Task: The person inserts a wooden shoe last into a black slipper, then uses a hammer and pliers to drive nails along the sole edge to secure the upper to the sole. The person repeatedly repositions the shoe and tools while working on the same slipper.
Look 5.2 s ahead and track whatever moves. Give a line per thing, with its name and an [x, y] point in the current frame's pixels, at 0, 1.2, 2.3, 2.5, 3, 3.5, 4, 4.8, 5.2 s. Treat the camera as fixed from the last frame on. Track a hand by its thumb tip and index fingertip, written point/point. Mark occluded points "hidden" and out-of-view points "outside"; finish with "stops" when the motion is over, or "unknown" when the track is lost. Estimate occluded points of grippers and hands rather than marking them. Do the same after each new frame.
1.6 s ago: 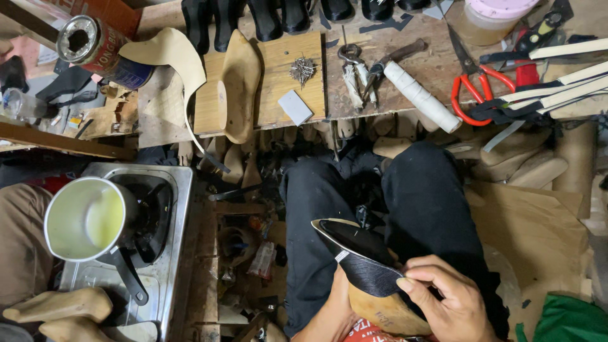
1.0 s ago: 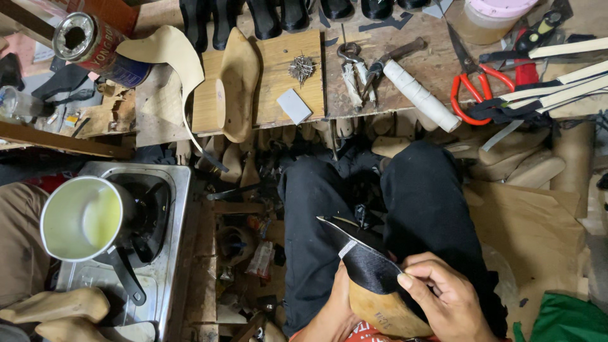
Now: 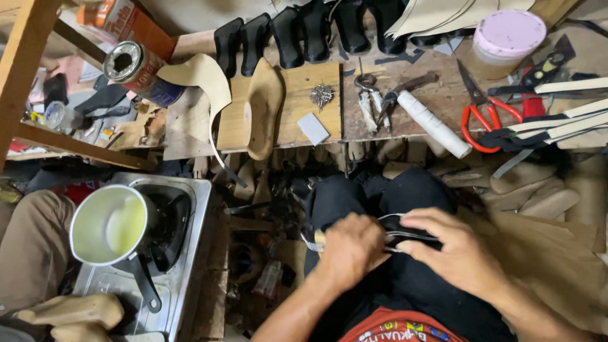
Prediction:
black slipper on a wooden shoe last: [389, 237] [377, 263] [377, 266] [384, 265] [387, 231] [383, 216] [381, 219] [389, 226] [370, 240]
hammer with white-wrapped handle: [426, 119] [426, 119] [426, 119] [426, 119] [426, 119] [430, 103] [434, 249] [412, 103] [424, 116]
left hand: [384, 247]/[376, 236] [384, 286]/[366, 263] [385, 292]/[373, 275] [381, 292]/[376, 276] [364, 257]/[367, 241] [361, 245]/[353, 220] [363, 247]/[341, 214] [365, 260]/[351, 225] [425, 243]/[413, 199]
right hand: [411, 245]/[410, 226] [392, 276]/[393, 269] [393, 281]/[390, 264] [394, 280]/[387, 224] [408, 159]/[413, 132] [419, 113]/[430, 85] [434, 260]/[429, 234] [411, 115]/[409, 91] [443, 178]/[450, 161]

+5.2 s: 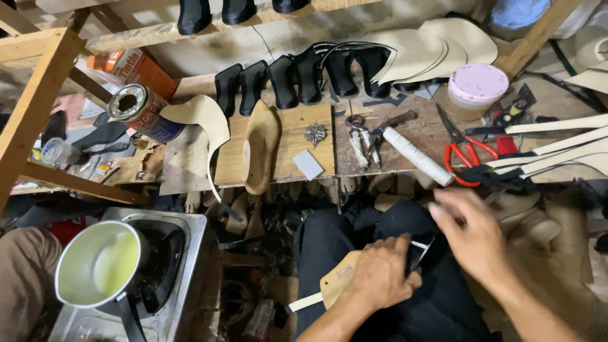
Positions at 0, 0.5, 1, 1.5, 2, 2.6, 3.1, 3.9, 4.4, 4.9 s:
black slipper on a wooden shoe last: [366, 273] [408, 294] [406, 294] [392, 291] [381, 287] [382, 285] [394, 289] [422, 313] [431, 326] [421, 285]
hammer with white-wrapped handle: [411, 152] [411, 152] [411, 152] [411, 152] [404, 143] [433, 139] stops
pincer pliers with white-wrapped handles: [361, 140] [361, 140] [361, 140] [361, 140] [361, 140] [360, 135] [426, 195] [483, 322] [496, 325] [457, 286]
left hand: [421, 274]/[405, 231] [396, 280]/[396, 253] [383, 270]/[397, 256] [383, 263]/[383, 251] [370, 262]/[371, 250] [369, 261]/[370, 248] [386, 266]/[386, 254] [432, 319]/[429, 288] [443, 337]/[444, 303] [420, 277]/[417, 249]
right hand: [432, 209]/[437, 193] [418, 271]/[422, 253] [412, 276]/[416, 260] [422, 204]/[418, 193] [403, 145]/[391, 122] [364, 150]/[369, 124] [434, 222]/[436, 200] [512, 339]/outside [509, 332]/outside [456, 307]/[458, 300]

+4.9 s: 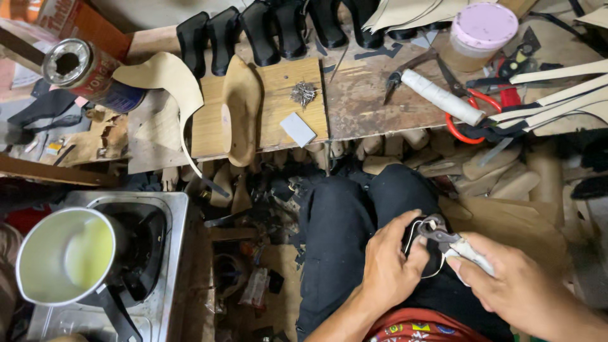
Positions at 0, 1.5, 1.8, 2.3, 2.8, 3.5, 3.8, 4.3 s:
black slipper on a wooden shoe last: [423, 249] [428, 258] [432, 260] [409, 257] [406, 256] [400, 246] [397, 248] [395, 248]
pincer pliers with white-wrapped handles: [456, 246] [460, 254] [459, 252] [440, 243] [443, 249] [535, 287] [441, 260] [445, 254]
left hand: [422, 241]/[419, 213] [422, 227]/[424, 215] [422, 234]/[426, 220] [412, 214]/[410, 215] [396, 229]/[399, 207] [387, 232]/[391, 203] [384, 231]/[387, 201] [381, 239]/[384, 205]
right hand: [453, 265]/[454, 258] [456, 268]/[459, 250] [459, 268]/[466, 263] [433, 258]/[448, 257] [439, 252]/[439, 259] [436, 245]/[442, 237] [442, 264]/[444, 258] [435, 250]/[435, 246]

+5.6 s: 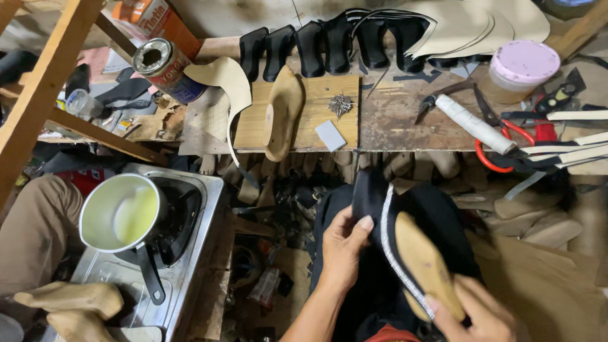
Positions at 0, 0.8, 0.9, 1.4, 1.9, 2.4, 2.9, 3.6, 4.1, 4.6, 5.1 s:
black slipper on a wooden shoe last: [404, 247] [417, 293] [418, 294] [421, 296] [397, 268] [399, 225] [396, 233] [387, 236] [392, 231] [399, 228] [399, 225]
pincer pliers with white-wrapped handles: hidden hidden hidden hidden hidden [448, 327] [444, 251] [449, 236] [443, 230] [472, 225] [441, 236]
left hand: [362, 219]/[366, 206] [380, 267]/[383, 266] [381, 265]/[382, 269] [382, 262]/[396, 266] [366, 238]/[387, 235] [407, 256]/[410, 218] [406, 257]/[411, 226] [404, 250]/[416, 229] [410, 243]/[415, 223] [407, 250]/[416, 232] [404, 250]/[415, 222]
right hand: [440, 304]/[446, 282] [455, 274]/[449, 267] [455, 275]/[451, 267] [454, 274]/[442, 268] [438, 287]/[433, 272] [442, 320]/[449, 308] [452, 263]/[445, 248] [452, 241]/[449, 244] [448, 247]/[443, 224] [467, 229]/[460, 220] [432, 244]/[434, 252]

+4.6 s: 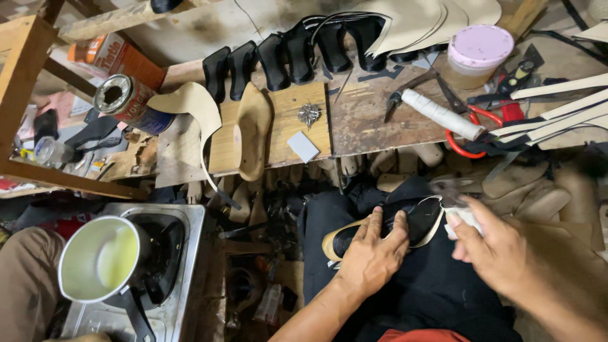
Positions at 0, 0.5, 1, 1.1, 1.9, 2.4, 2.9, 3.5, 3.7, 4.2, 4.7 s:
black slipper on a wooden shoe last: [388, 228] [387, 225] [392, 235] [392, 238] [395, 229] [395, 227] [381, 232] [366, 219] [373, 218] [389, 227] [385, 226]
pincer pliers with white-wrapped handles: [458, 214] [432, 228] [418, 271] [421, 274] [421, 247] [463, 244] [470, 242] [390, 277] [383, 274] [405, 296] [395, 283]
left hand: [399, 249]/[405, 229] [396, 250]/[402, 219] [381, 257]/[377, 223] [383, 261]/[380, 229] [389, 234]/[384, 200] [388, 232]/[384, 200] [429, 222]/[413, 195] [340, 251]/[332, 228] [347, 255]/[340, 232] [366, 280]/[369, 261] [362, 272]/[361, 253]
right hand: [453, 219]/[446, 211] [424, 237]/[428, 245] [427, 278]/[411, 266] [426, 281]/[413, 269] [429, 260]/[433, 254] [445, 244]/[436, 244] [463, 246]/[452, 234] [389, 285]/[384, 284] [387, 285]/[373, 275] [408, 306]/[394, 287] [393, 293]/[391, 267]

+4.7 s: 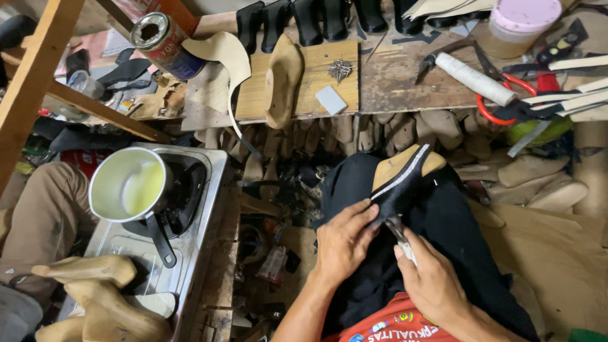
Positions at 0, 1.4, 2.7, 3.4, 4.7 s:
black slipper on a wooden shoe last: [401, 185] [396, 176] [400, 173] [396, 176] [400, 202]
pincer pliers with white-wrapped handles: [403, 242] [408, 230] [431, 218] [416, 201] [473, 203]
left hand: [373, 227]/[375, 208] [374, 213]/[377, 190] [375, 202]/[371, 184] [370, 195]/[368, 178] [343, 194]/[329, 161]
right hand: [400, 250]/[400, 228] [408, 238]/[400, 232] [415, 219]/[420, 212] [414, 210]/[413, 209] [446, 228]/[445, 205]

